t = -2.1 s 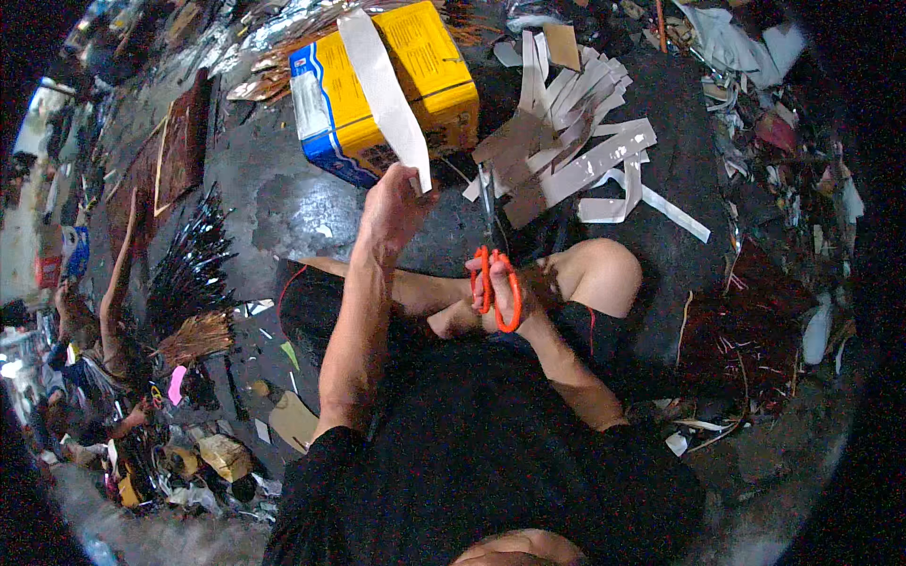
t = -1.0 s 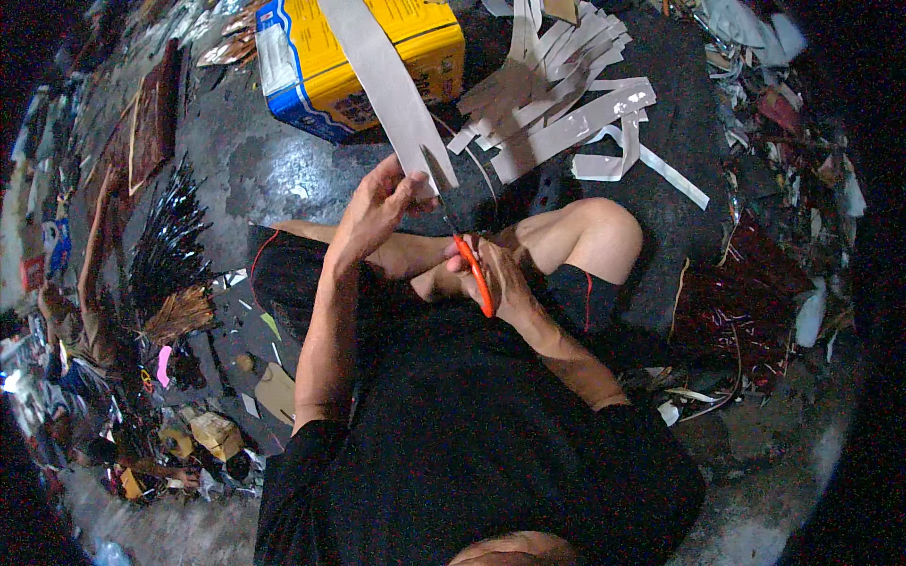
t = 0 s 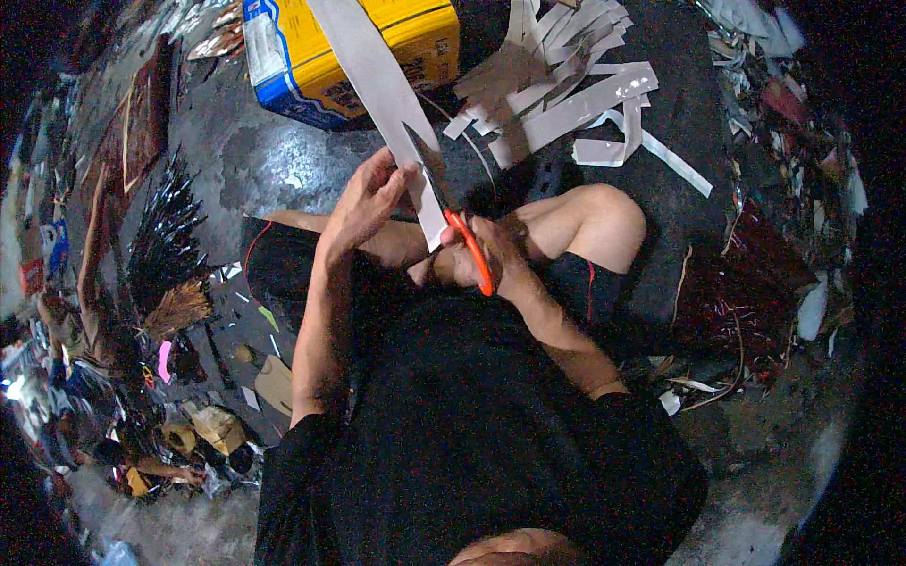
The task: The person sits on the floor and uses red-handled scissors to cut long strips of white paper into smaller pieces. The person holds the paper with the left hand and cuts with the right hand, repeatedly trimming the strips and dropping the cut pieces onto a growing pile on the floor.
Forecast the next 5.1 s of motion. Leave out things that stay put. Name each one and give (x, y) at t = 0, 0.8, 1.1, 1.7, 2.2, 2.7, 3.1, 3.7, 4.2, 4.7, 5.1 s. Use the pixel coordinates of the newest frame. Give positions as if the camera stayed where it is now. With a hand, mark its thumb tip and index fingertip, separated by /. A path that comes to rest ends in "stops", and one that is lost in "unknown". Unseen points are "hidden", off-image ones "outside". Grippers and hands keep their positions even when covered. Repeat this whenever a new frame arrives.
red-handled scissors: (453, 219) (447, 223) (447, 217) (444, 202) (449, 191) (443, 187) (441, 183) (445, 168) (560, 117) (711, 80) (657, 108)
long white paper strip: (385, 99) (381, 113) (392, 125) (396, 127) (408, 130) (408, 151) (410, 161) (432, 145) (579, 149) (628, 67) (591, 78)
left hand: (411, 164)/(419, 162) (391, 145)/(398, 140) (392, 143)/(402, 141) (393, 127)/(398, 117) (400, 116)/(409, 109) (390, 108)/(400, 103) (381, 91)/(391, 86) (404, 82)/(408, 69) (589, 64)/(582, 43) (536, 183)/(551, 144) (526, 100)/(525, 78)
right hand: (449, 244)/(456, 242) (455, 251)/(447, 240) (450, 243)/(446, 236) (444, 243)/(449, 224) (436, 241)/(444, 219) (442, 225)/(446, 210) (442, 210)/(440, 207) (459, 144)/(449, 144) (544, 92)/(538, 85) (672, 69)/(663, 51) (663, 98)/(651, 101)

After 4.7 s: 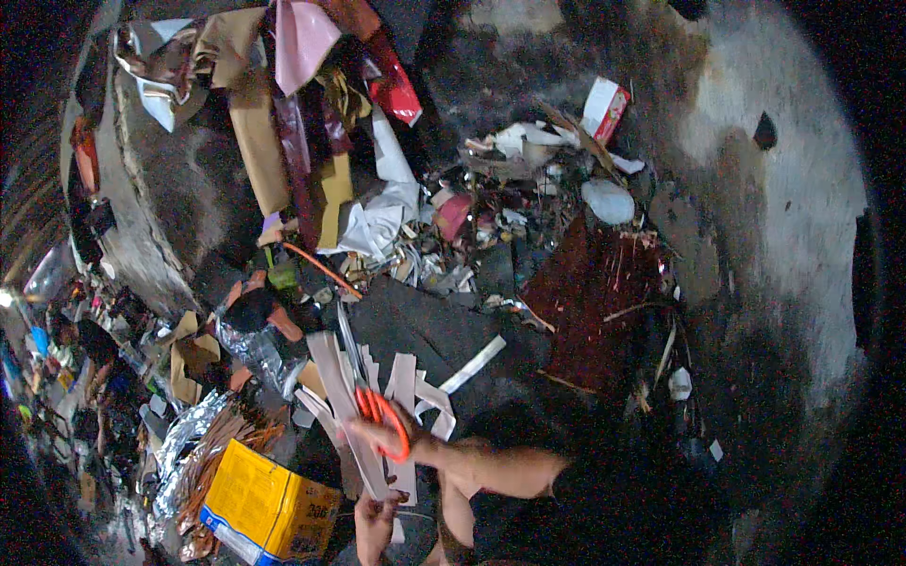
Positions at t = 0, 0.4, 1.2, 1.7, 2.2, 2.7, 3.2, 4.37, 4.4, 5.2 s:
red-handled scissors: (365, 393) (409, 392) (437, 387) (427, 389) (429, 389) (425, 398) (419, 399) (415, 399) (418, 399) (602, 318)
long white paper strip: (354, 432) (384, 418) hidden hidden hidden hidden hidden hidden hidden hidden
left hand: (402, 504)/(389, 483) (377, 467)/(366, 457) (423, 445)/(417, 435) (413, 444)/(395, 433) (414, 433)/(398, 428) (408, 416)/(418, 421) (403, 417)/(419, 423) (408, 415)/(412, 414) (405, 414)/(409, 413) (423, 423)/(423, 418)
right hand: (349, 425)/(346, 414) (401, 389)/(406, 392) (425, 386)/(433, 401) (413, 395)/(423, 404) (416, 394)/(424, 405) (416, 405)/(425, 407) (410, 403)/(417, 406) (414, 399)/(417, 403) (415, 399)/(418, 403) (599, 319)/(611, 305)

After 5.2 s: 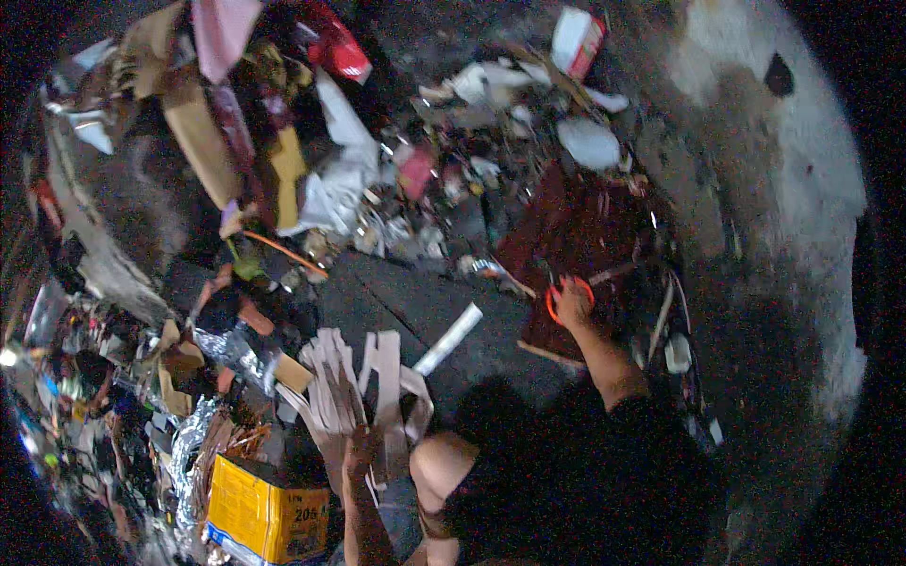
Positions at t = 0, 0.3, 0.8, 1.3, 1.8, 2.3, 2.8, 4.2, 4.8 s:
red-handled scissors: (556, 290) (522, 326) (493, 366) (462, 387) (391, 410) (383, 376) (357, 457) (364, 498) (388, 542)
long white paper strip: (368, 389) (350, 389) (322, 369) (322, 391) (296, 384) (279, 402) (151, 455) (256, 538) (256, 539)
long white paper strip: (391, 396) (391, 396) (364, 381) (362, 408) (353, 402) (354, 427) (355, 407) stops
left hand: (373, 431)/(375, 423) (361, 452)/(367, 446) (287, 308)/(293, 297) (301, 326)/(306, 313) (263, 328)/(272, 310) (240, 346)/(237, 329) (127, 445)/(108, 428) (327, 558)/(326, 553) (312, 557)/(321, 556)
right hand: (553, 291)/(564, 275) (523, 332)/(531, 313) (491, 373)/(496, 361) (458, 396)/(462, 389) (391, 409)/(393, 397) (373, 390)/(384, 393) (354, 474)/(354, 468) (356, 501)/(365, 509) (395, 549)/(396, 549)

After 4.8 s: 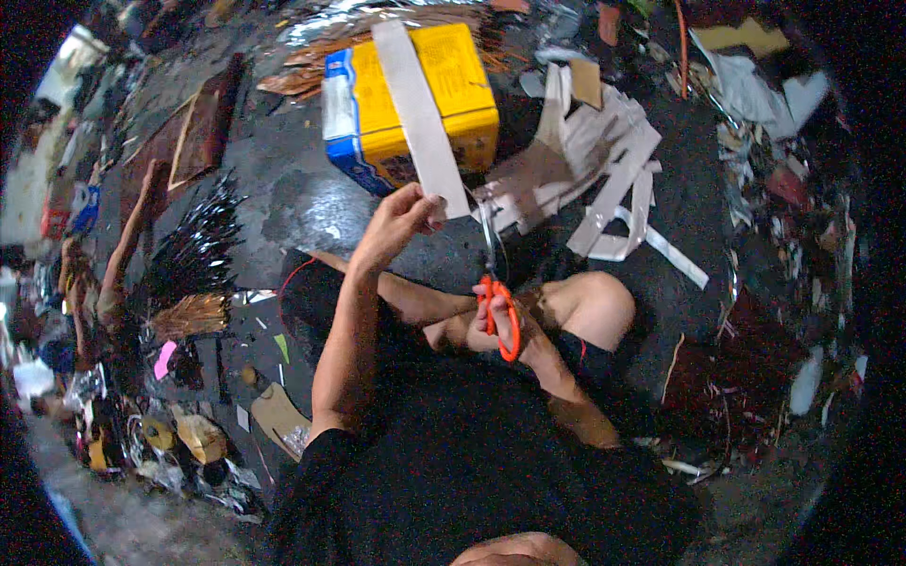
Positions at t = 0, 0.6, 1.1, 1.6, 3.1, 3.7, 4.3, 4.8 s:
red-handled scissors: (493, 283) (470, 288) (471, 286) (472, 289) (468, 285) (467, 268) (468, 265) (466, 256)
long white paper strip: (420, 119) (428, 140) (430, 147) (429, 158) (434, 202) (443, 211) (449, 226) (446, 232)
left hand: (435, 199)/(439, 208) (441, 216)/(447, 218) (447, 230)/(457, 223) (443, 225)/(449, 220) (434, 208)/(442, 204) (444, 216)/(451, 213) (444, 209)/(450, 202) (440, 199)/(446, 193)
right hand: (493, 300)/(477, 290) (468, 321)/(467, 302) (468, 311)/(467, 304) (464, 308)/(466, 305) (483, 295)/(465, 285) (464, 297)/(461, 287) (463, 288)/(464, 278) (459, 277)/(463, 272)

